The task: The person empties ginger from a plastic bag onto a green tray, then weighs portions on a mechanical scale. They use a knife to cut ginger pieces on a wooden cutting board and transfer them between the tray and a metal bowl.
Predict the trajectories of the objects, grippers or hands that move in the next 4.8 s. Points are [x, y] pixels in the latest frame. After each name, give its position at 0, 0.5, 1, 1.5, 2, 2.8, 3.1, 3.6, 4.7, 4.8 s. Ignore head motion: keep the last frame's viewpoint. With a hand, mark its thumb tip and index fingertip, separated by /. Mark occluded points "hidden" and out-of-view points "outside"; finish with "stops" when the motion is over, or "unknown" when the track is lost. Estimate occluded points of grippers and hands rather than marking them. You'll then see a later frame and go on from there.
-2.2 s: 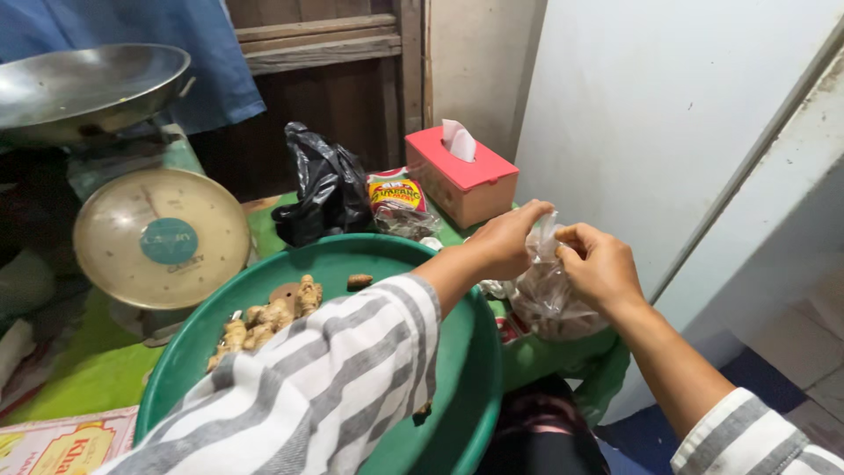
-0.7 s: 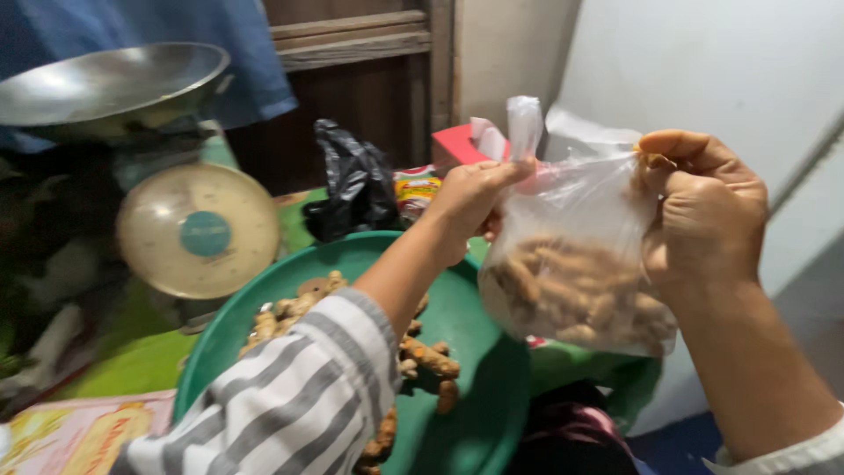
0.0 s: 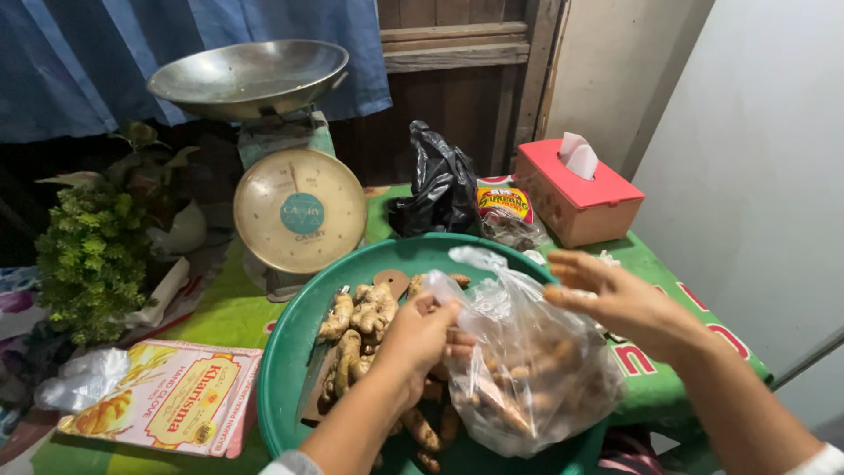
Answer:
clear plastic bag: [527, 356] [519, 358] [522, 332] [508, 328] [522, 323] [518, 220] [533, 199] [433, 208] [416, 184] [421, 194]
bunch of brown turmeric roots: [534, 383] [526, 380] [529, 362] [508, 340] [525, 347] [489, 344] [482, 347] stops
left hand: [457, 301]/[460, 303] [516, 437]/[449, 346] [501, 366]/[479, 359] [518, 351]/[445, 294] [493, 319]/[491, 318] [501, 122]/[499, 135] [479, 163]/[458, 113] [440, 218]/[438, 218] [407, 180]/[418, 191] [401, 200]/[399, 230]
right hand: [548, 293]/[551, 264] [574, 417]/[541, 322] [575, 319]/[575, 295] [548, 328]/[557, 270] [554, 290]/[562, 280] [512, 221]/[516, 123] [534, 151]/[533, 115] [514, 191]/[506, 164] [526, 197]/[517, 205] [529, 200]/[521, 200]

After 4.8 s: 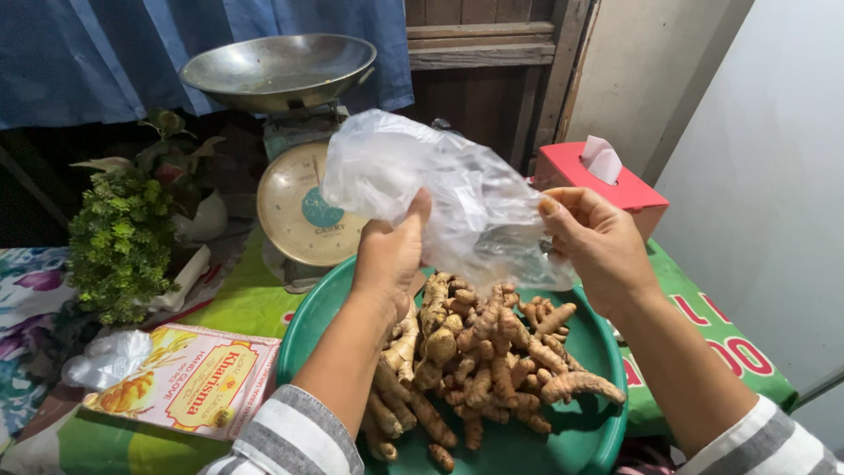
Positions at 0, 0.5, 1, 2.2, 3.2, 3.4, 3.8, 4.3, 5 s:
clear plastic bag: [442, 195] [478, 266] [499, 254] [429, 305] [54, 358] outside outside hidden hidden
left hand: [423, 201]/[418, 230] [513, 309]/[510, 289] [493, 256]/[453, 243] [442, 313]/[436, 289] [92, 385]/[1, 349] outside unknown
right hand: [549, 205]/[541, 205] [488, 264]/[481, 243] [510, 249]/[508, 242] [438, 313]/[428, 298] [140, 393]/[126, 314] outside outside outside outside

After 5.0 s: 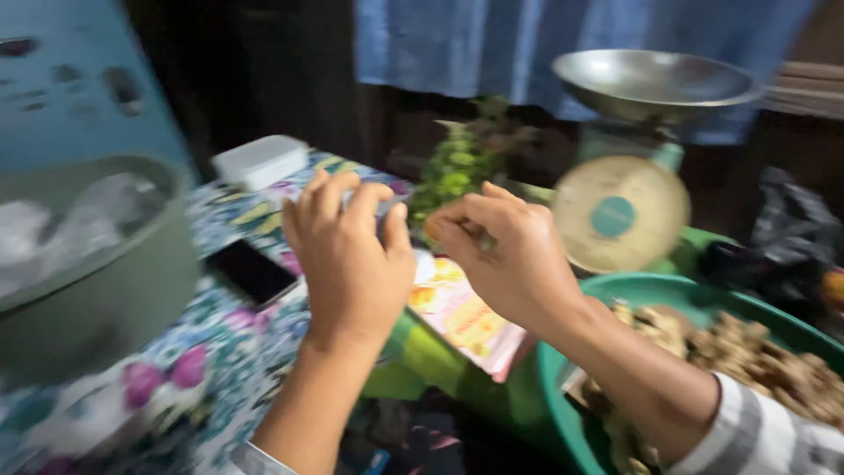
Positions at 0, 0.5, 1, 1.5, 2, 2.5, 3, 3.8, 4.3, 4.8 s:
branched knobby ginger root: hidden hidden [769, 392] [769, 392] [769, 392] [766, 382] [756, 382] [826, 373] [836, 366] [836, 366]
long thick ginger root: [655, 330] [655, 330] [655, 330] [655, 330] [655, 330] [655, 330] [666, 369] [688, 374] [664, 384] [664, 417]
curved finger-shaped ginger root: [592, 377] [592, 377] [592, 377] [593, 360] [571, 342] [581, 369] [569, 380] stops
left hand: [400, 211]/[387, 199] [698, 330]/[690, 317] outside/[707, 403] [628, 363]/[610, 347] [579, 310]/[584, 305] [597, 342]/[601, 333] [665, 380]/[663, 350] [662, 397]/[672, 373] [648, 339]/[662, 316] [618, 261]/[590, 232]
right hand: [439, 228]/[439, 226] [775, 347]/[765, 319] outside [801, 432]/[838, 375] [732, 395]/[748, 349] outside/[768, 443] outside/[730, 429] [801, 389]/[802, 338] [759, 396]/[736, 401] [718, 348]/[721, 334]

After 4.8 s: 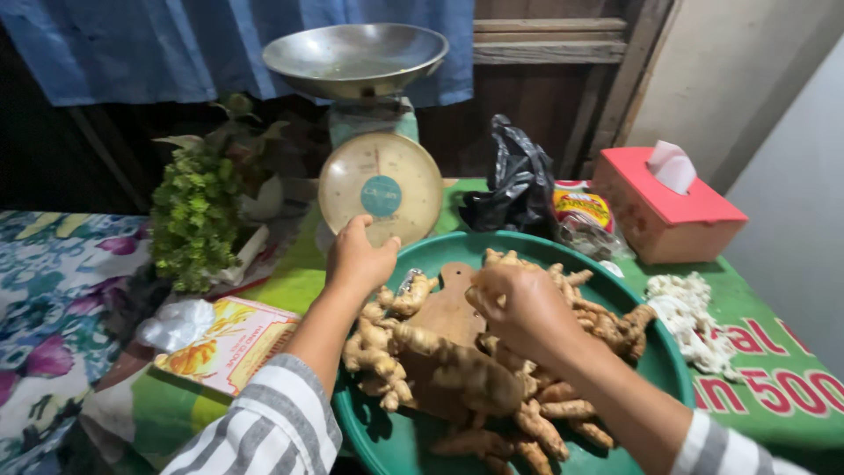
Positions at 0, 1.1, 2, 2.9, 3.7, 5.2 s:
branched knobby ginger root: [534, 292] [534, 292] [534, 292] [534, 292] [534, 292] [540, 334]
long thick ginger root: [464, 369] [464, 369] [467, 385] [477, 404] [477, 404] [461, 342]
curved finger-shaped ginger root: [376, 359] [376, 359] hidden [398, 356] [399, 375] [396, 330]
left hand: [394, 240]/[365, 217] [356, 203]/[340, 201] [437, 387]/[421, 336] [408, 361]/[380, 300] [405, 371]/[383, 308] [481, 368]/[452, 327]
right hand: [473, 299]/[477, 284] [392, 206]/[425, 179] [486, 357]/[476, 317] [562, 369]/[555, 357] [518, 358]/[495, 325] [560, 339]/[552, 332]

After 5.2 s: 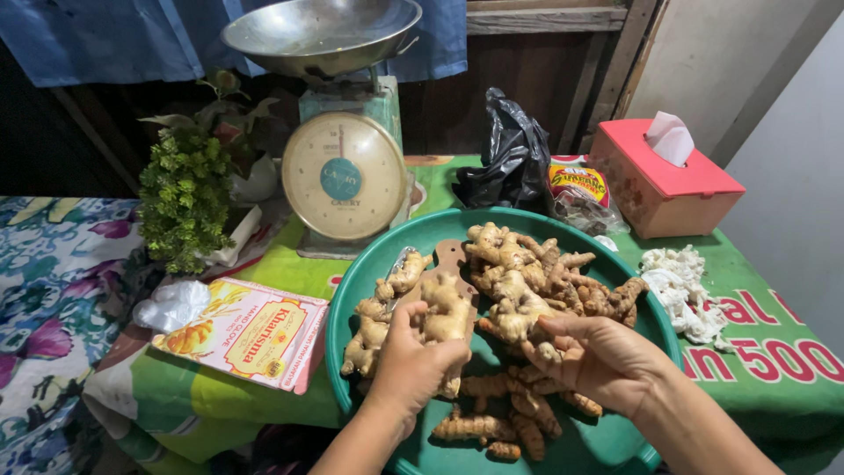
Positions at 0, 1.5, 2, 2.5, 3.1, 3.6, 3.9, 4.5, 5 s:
branched knobby ginger root: [521, 314] [469, 217] [363, 105] [343, 52] [329, 5] [336, 13] [339, 25] [339, 41] [335, 46]
left hand: [463, 349]/[436, 308] [420, 236]/[393, 223] [315, 92]/[325, 92] [285, 36]/[297, 38] outside [288, 8]/[251, 7] [290, 13]/[252, 17] [304, 30]/[248, 23] [285, 30]/[261, 13]
right hand: [545, 317]/[537, 311] [521, 200]/[492, 215] [438, 79]/[410, 98] [415, 20]/[398, 40] [378, 13]/outside [369, 32]/outside [371, 41]/[371, 2] [376, 52]/[378, 28] [369, 34]/[373, 11]

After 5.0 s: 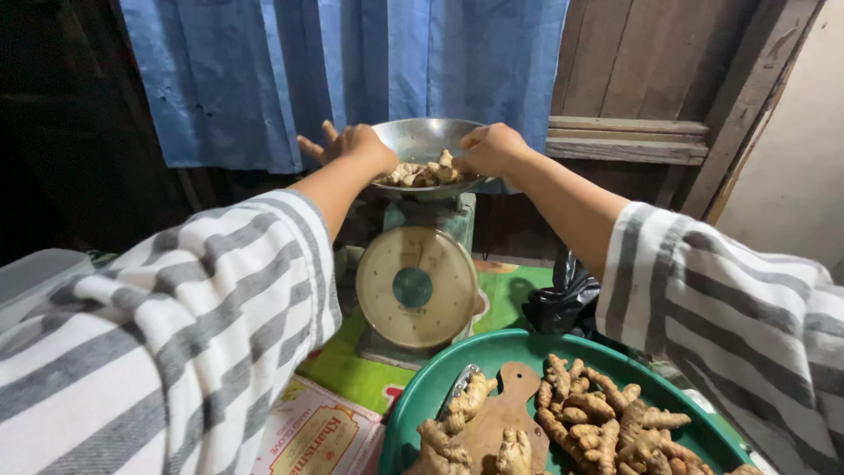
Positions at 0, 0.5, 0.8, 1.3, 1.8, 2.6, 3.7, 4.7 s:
left hand: [387, 163]/[369, 146] [367, 151]/[357, 145] [345, 153]/[340, 163] [345, 164]/[341, 132] [360, 211]/[344, 189] [392, 262]/[375, 248] [385, 255]/[379, 206] [411, 171]/[406, 164]
right hand: [457, 167]/[462, 147] [468, 154]/[463, 148] [472, 135]/[478, 151] [481, 158]/[474, 140] [478, 229]/[481, 211] [447, 297]/[463, 252] [435, 263]/[460, 208] [447, 161]/[458, 144]

